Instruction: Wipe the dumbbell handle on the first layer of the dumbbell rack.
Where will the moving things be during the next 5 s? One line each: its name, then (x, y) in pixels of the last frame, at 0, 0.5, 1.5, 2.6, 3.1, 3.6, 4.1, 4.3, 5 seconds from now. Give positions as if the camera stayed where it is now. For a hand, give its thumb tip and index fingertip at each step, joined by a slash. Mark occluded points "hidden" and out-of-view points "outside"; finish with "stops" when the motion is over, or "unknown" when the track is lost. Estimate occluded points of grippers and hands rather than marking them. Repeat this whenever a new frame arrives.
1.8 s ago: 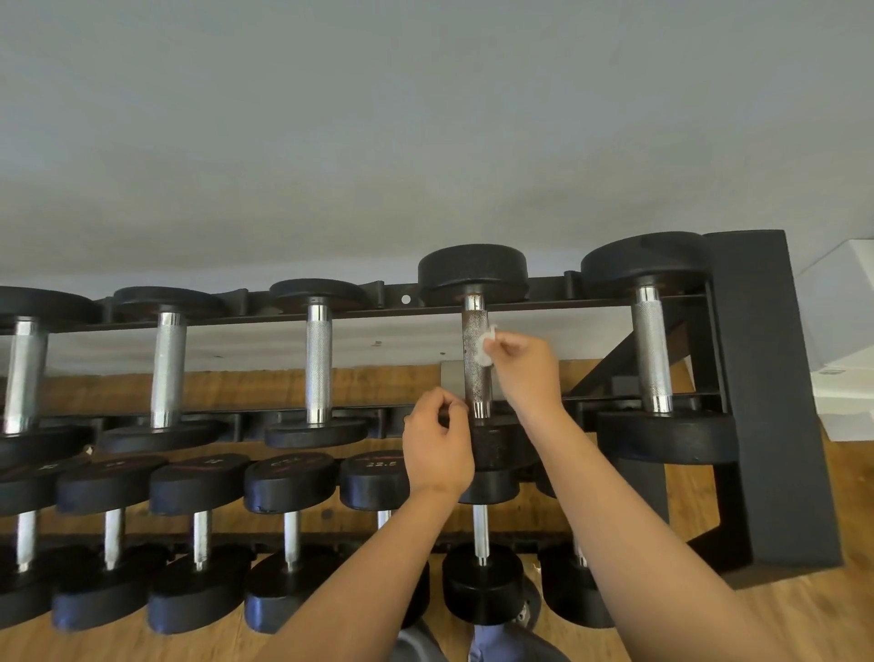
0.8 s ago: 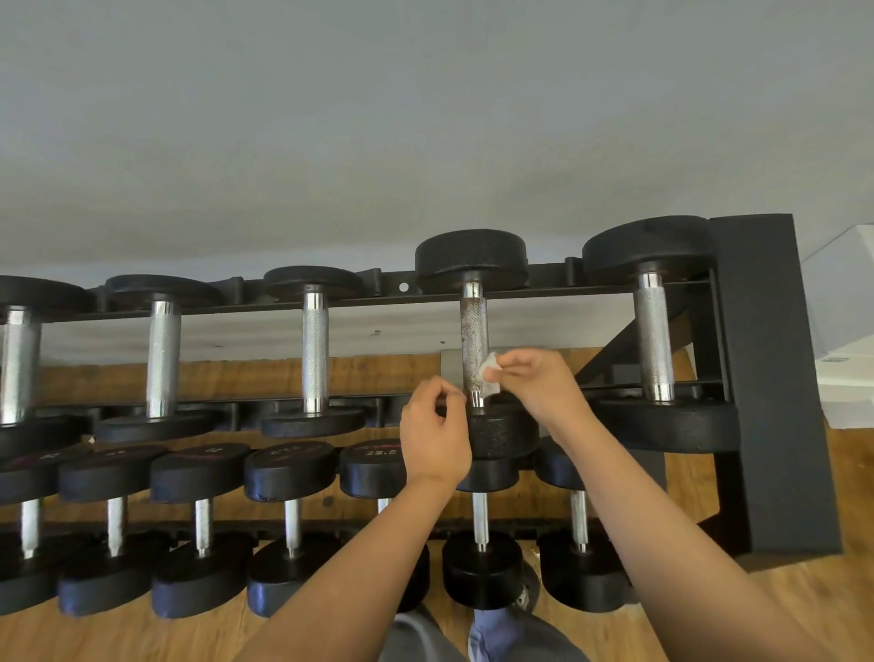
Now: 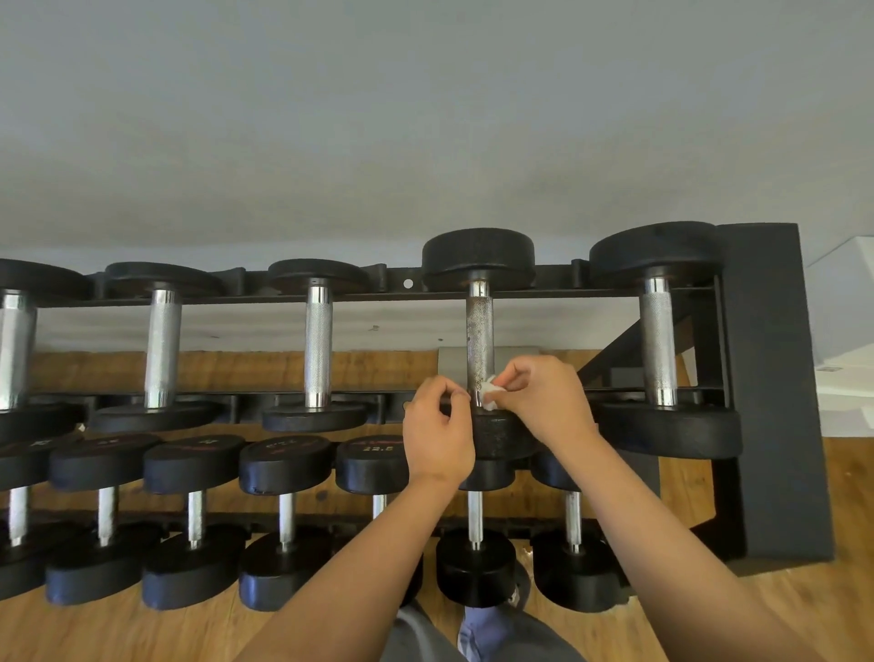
small white wipe: (489, 393) (485, 382) (483, 365) (475, 291) (467, 299) (470, 382) (484, 390) (473, 388) (467, 390)
left hand: (456, 391)/(468, 401) (457, 391)/(467, 403) (456, 390)/(468, 403) (457, 391)/(468, 402) (456, 393)/(468, 404) (464, 387)/(458, 372) (486, 389)/(469, 385) (465, 389)/(458, 379) (464, 397)/(468, 383)
right hand: (489, 392)/(494, 389) (476, 383)/(491, 376) (472, 363)/(488, 356) (483, 293)/(483, 279) (474, 297)/(476, 295) (465, 390)/(478, 389) (522, 375)/(501, 358) (521, 366)/(506, 364) (530, 361)/(512, 379)

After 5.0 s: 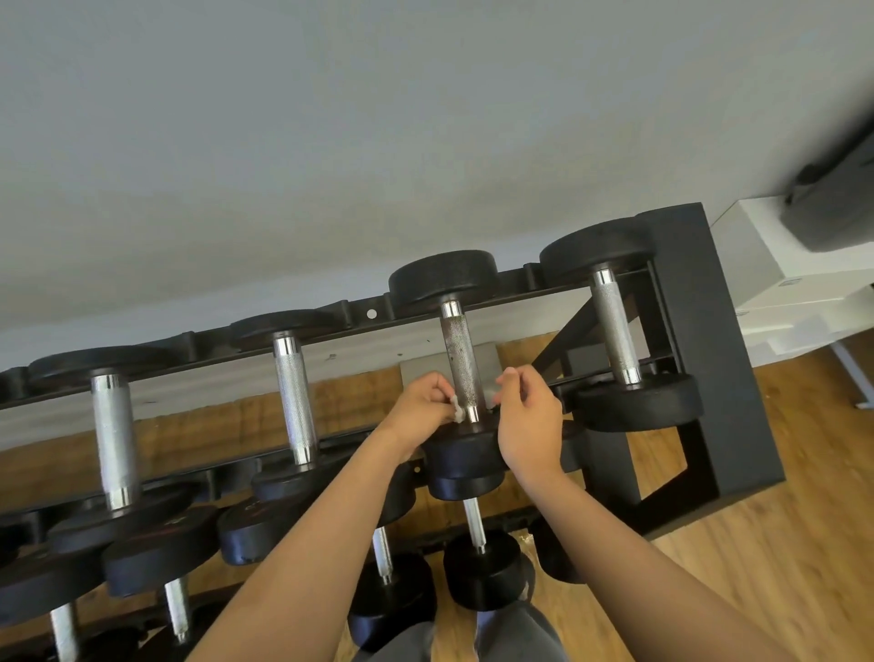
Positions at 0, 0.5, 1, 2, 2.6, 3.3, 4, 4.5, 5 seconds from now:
small white wipe: (456, 410) (453, 408) (449, 408) (461, 389) (454, 363) (469, 401) (459, 365) (450, 324) (448, 314)
left hand: (454, 418)/(456, 404) (455, 422)/(476, 400) (446, 423)/(469, 398) (463, 394)/(458, 391) (454, 368)/(451, 363) (475, 390)/(461, 391) (460, 361)/(454, 369) (452, 323)/(440, 323) (456, 305)/(444, 312)

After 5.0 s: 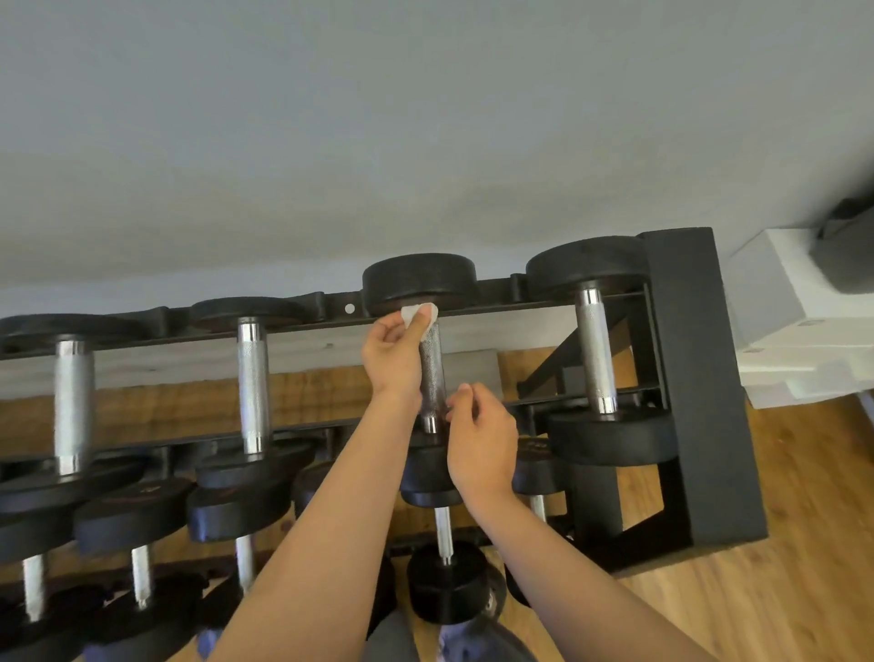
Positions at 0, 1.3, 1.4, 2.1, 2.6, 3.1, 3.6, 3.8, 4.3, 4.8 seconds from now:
small white wipe: (419, 318) (425, 419) (425, 416) (624, 437) (608, 429) (586, 393) (607, 242) (630, 245) (623, 242) (622, 253)
left hand: (428, 310)/(415, 315) (430, 419)/(418, 424) (427, 420)/(424, 419) (645, 468)/(649, 441) (595, 454)/(618, 428) (580, 392)/(593, 374) (601, 285)/(616, 244) (609, 291)/(633, 256) (623, 264)/(627, 250) (602, 358)/(588, 351)
right hand: (466, 385)/(449, 411) (467, 405)/(454, 410) (485, 421)/(473, 425) (673, 416)/(651, 391) (669, 420)/(642, 399) (667, 412)/(636, 408) (668, 268)/(649, 245) (662, 273)/(643, 246) (634, 276)/(623, 233) (623, 270)/(612, 254)

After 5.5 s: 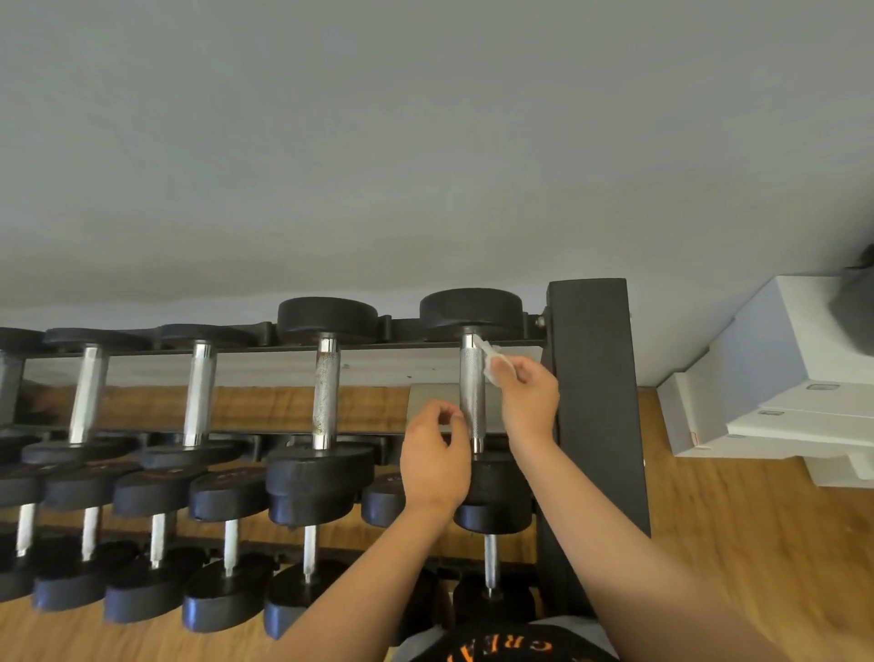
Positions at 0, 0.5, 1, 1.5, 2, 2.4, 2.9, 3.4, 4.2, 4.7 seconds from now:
small white wipe: (493, 362) (479, 348) (473, 351) (486, 347) (480, 362) (483, 352) (484, 372) (486, 356) (482, 359) (490, 362)
right hand: (496, 356)/(490, 362) (487, 345)/(476, 350) (484, 349)/(475, 357) (484, 343)/(477, 348) (486, 358)/(479, 362) (479, 344)/(479, 349) (483, 367)/(481, 369) (482, 354)/(485, 350) (482, 357)/(482, 355) (488, 361)/(487, 355)

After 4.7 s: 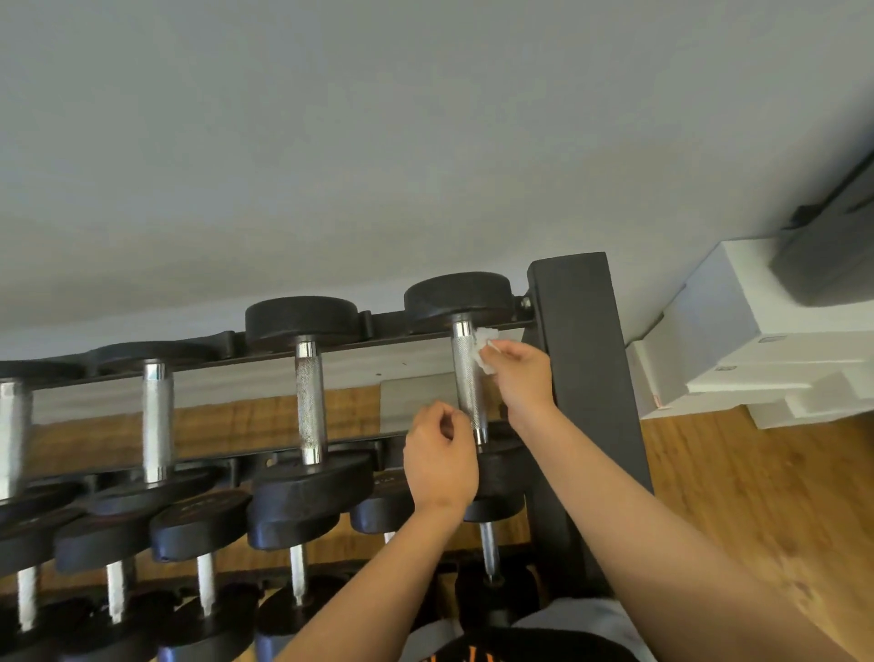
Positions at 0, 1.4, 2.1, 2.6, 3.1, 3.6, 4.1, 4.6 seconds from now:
small white wipe: (485, 348) (485, 371) (490, 406) (492, 416) (466, 420) (471, 427) (470, 411) (479, 428)
left hand: (456, 412)/(466, 426) (454, 414)/(467, 425) (449, 433)/(464, 441) stops
right hand: (482, 347)/(481, 342) (486, 371)/(480, 374) (488, 410)/(487, 415) (490, 417)/(486, 419) (470, 424)/(465, 418) (460, 430)/(468, 425) (467, 411)/(475, 412) (474, 427)/(486, 425)

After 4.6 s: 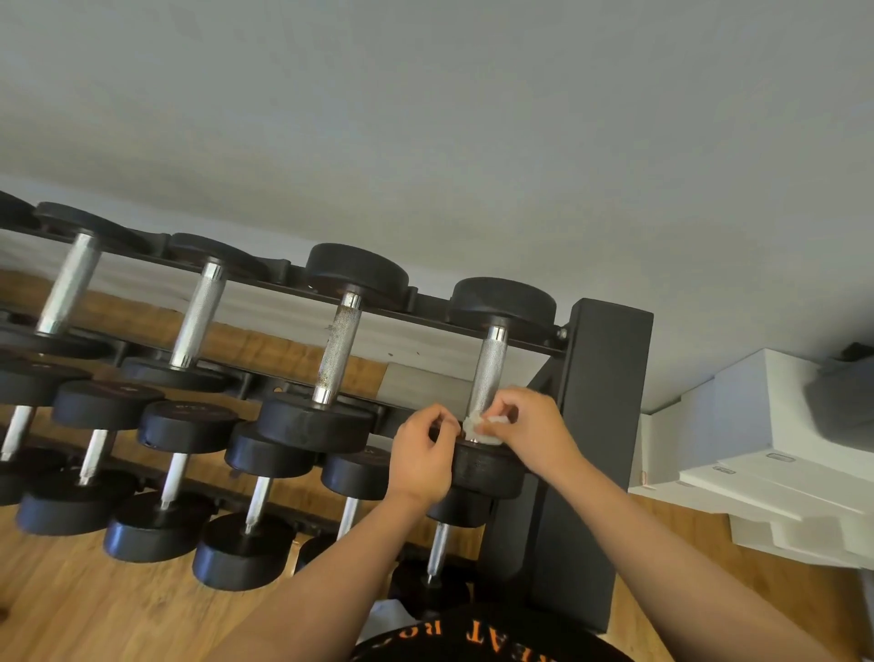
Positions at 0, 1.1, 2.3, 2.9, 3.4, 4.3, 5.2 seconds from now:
small white wipe: (482, 429) (500, 340) (505, 347) (496, 363) (473, 426) (475, 423) (460, 426)
left hand: (451, 418)/(460, 435) (448, 422)/(459, 437) (449, 423)/(458, 438) (449, 423)/(459, 439) (454, 421)/(457, 420) (449, 411)/(463, 417) (453, 440)/(476, 418)
right hand: (477, 426)/(489, 428) (503, 339)/(503, 336) (504, 348)/(508, 350) (496, 363)/(500, 374) (472, 430)/(479, 432) (522, 411)/(504, 408) (525, 412)/(506, 414)

